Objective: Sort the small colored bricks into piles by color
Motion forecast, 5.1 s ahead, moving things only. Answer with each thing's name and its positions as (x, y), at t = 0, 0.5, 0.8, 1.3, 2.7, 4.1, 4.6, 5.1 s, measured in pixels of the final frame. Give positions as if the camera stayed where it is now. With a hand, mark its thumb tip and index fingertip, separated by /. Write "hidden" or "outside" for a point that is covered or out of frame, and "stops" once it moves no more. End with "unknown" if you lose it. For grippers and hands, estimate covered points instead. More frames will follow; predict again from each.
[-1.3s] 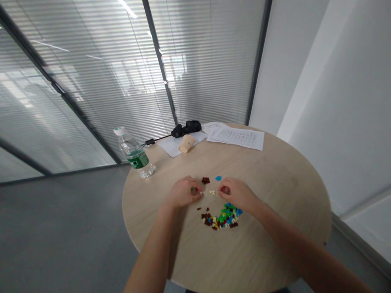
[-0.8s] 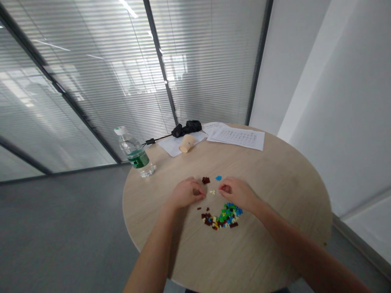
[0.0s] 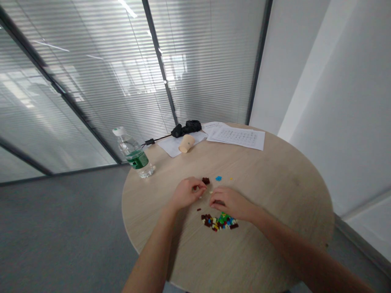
small brown brick: (211, 205) (214, 186) (213, 185) (205, 178) (207, 175) (208, 178) hidden hidden
left hand: (203, 189)/(206, 191) (214, 188)/(214, 188) (211, 185)/(212, 185) (202, 179)/(204, 179) (201, 175)/(203, 175) (203, 184)/(207, 179) stops
right hand: (211, 206)/(210, 208) (215, 187)/(214, 190) (216, 186)/(212, 186) (218, 183)/(215, 184) (219, 182)/(216, 183) (214, 192)/(209, 186) (211, 192)/(207, 182) (210, 191)/(206, 182)

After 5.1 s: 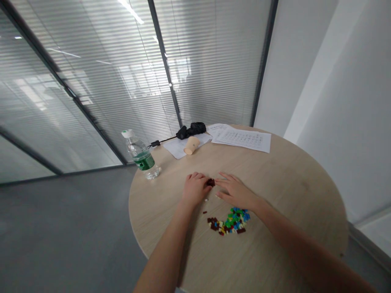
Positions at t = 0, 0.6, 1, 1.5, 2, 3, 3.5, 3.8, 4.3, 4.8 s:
small brown brick: hidden (214, 220) (218, 219) (219, 197) (221, 193) (208, 179) hidden hidden hidden hidden
small brown brick: hidden hidden hidden hidden (215, 219) (215, 219) (214, 219) (217, 216) (223, 189) (208, 179)
left hand: (210, 187)/(211, 182) (201, 179)/(203, 179) (206, 180)/(206, 182) (216, 187)/(217, 193) (220, 194)/(221, 198) (207, 177)/(208, 178) (208, 178)/(209, 179) (211, 179)/(213, 182) (222, 189)/(223, 190) (207, 178)/(208, 179)
right hand: (216, 193)/(211, 184) (215, 219)/(213, 223) (220, 217)/(219, 221) (222, 199)/(222, 200) (223, 192)/(223, 196) (221, 199)/(217, 202) (217, 218)/(212, 221) (219, 213)/(218, 216) (226, 189)/(224, 191) (228, 189)/(223, 187)

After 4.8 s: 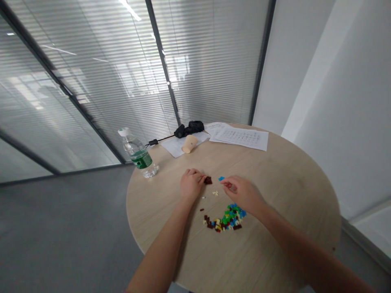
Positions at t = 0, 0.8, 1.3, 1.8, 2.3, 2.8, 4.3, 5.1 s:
thin brown brick: (202, 210) (202, 210) (202, 210) (206, 210) (209, 212) (220, 186) hidden hidden
small brown brick: hidden hidden hidden hidden hidden hidden (206, 216) (217, 194)
left hand: (205, 176)/(206, 177) (205, 176)/(204, 179) (203, 177)/(206, 176) (203, 175)/(206, 175) (206, 177)/(210, 177) (220, 186)/(220, 187) (201, 174)/(202, 174) (215, 181)/(215, 185)
right hand: (226, 187)/(220, 185) (224, 189)/(219, 188) (215, 208)/(205, 210) (212, 210)/(207, 213) (211, 212)/(209, 213) (222, 187)/(222, 189) (212, 210)/(203, 213) (219, 195)/(217, 196)

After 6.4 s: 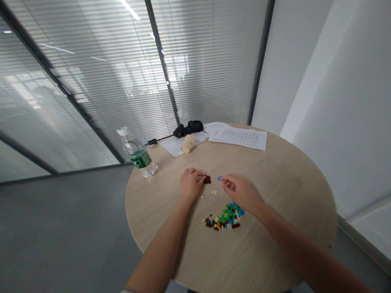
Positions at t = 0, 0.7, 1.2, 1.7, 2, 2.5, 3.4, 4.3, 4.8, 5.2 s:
small cream brick: hidden (215, 219) (214, 203) (218, 188) (216, 189) (215, 191) stops
small blue brick: hidden hidden hidden hidden hidden hidden (229, 202) (221, 178) stops
left hand: (204, 176)/(204, 176) (206, 175)/(207, 178) (209, 178)/(211, 180) (219, 189)/(218, 188) (216, 191)/(216, 191) (214, 194)/(216, 190) (214, 194)/(221, 194) (209, 184)/(214, 185) stops
right hand: (224, 184)/(219, 181) (216, 223)/(212, 222) (215, 203)/(215, 205) (218, 188)/(220, 187) (221, 186)/(221, 184) (234, 190)/(233, 194) (230, 203)/(229, 205) (221, 177)/(221, 178) (231, 200)/(228, 201) (234, 203)/(231, 204)

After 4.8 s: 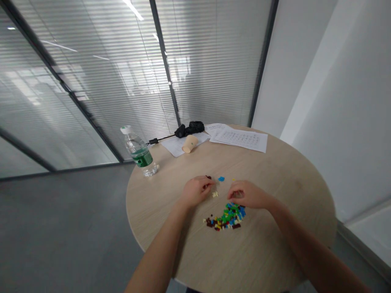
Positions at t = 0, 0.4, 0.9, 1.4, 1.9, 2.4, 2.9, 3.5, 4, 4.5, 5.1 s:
small blue brick: (230, 203) (231, 202) (229, 183) (223, 180) (223, 180) (223, 180) hidden hidden hidden hidden hidden
small blue brick: hidden hidden hidden hidden (229, 205) (230, 206) (220, 180) stops
left hand: (210, 186)/(215, 186) (209, 186)/(214, 186) (212, 188)/(217, 189) (214, 197)/(219, 196) (226, 208)/(232, 206) (231, 208)/(231, 209) (220, 180)/(218, 183) (215, 180)/(215, 181) (226, 201)/(228, 200) (226, 206)/(229, 204) (228, 204)/(230, 205)
right hand: (232, 201)/(229, 202) (234, 203)/(231, 205) (231, 185)/(227, 185) (225, 181)/(223, 182) (226, 181)/(226, 183) (228, 182)/(226, 182) (221, 187)/(219, 183) (224, 178)/(223, 180) (224, 180)/(224, 181) (226, 179)/(225, 179) (227, 179)/(227, 180)

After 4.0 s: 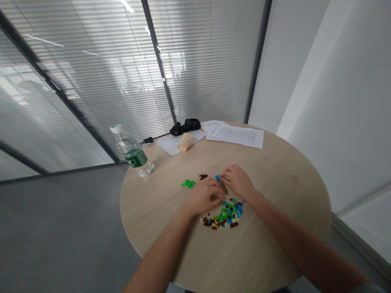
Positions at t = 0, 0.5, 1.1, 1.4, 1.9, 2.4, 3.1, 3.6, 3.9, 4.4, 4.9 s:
small blue brick: hidden (224, 202) (225, 203) (224, 203) (217, 186) (216, 180) (217, 180) (218, 178) stops
left hand: (223, 200)/(225, 198) (223, 204)/(226, 202) (225, 202)/(228, 203) (225, 205)/(227, 205) (217, 189)/(218, 189) (217, 183)/(217, 184) (216, 183)/(218, 183) (212, 180)/(217, 179) stops

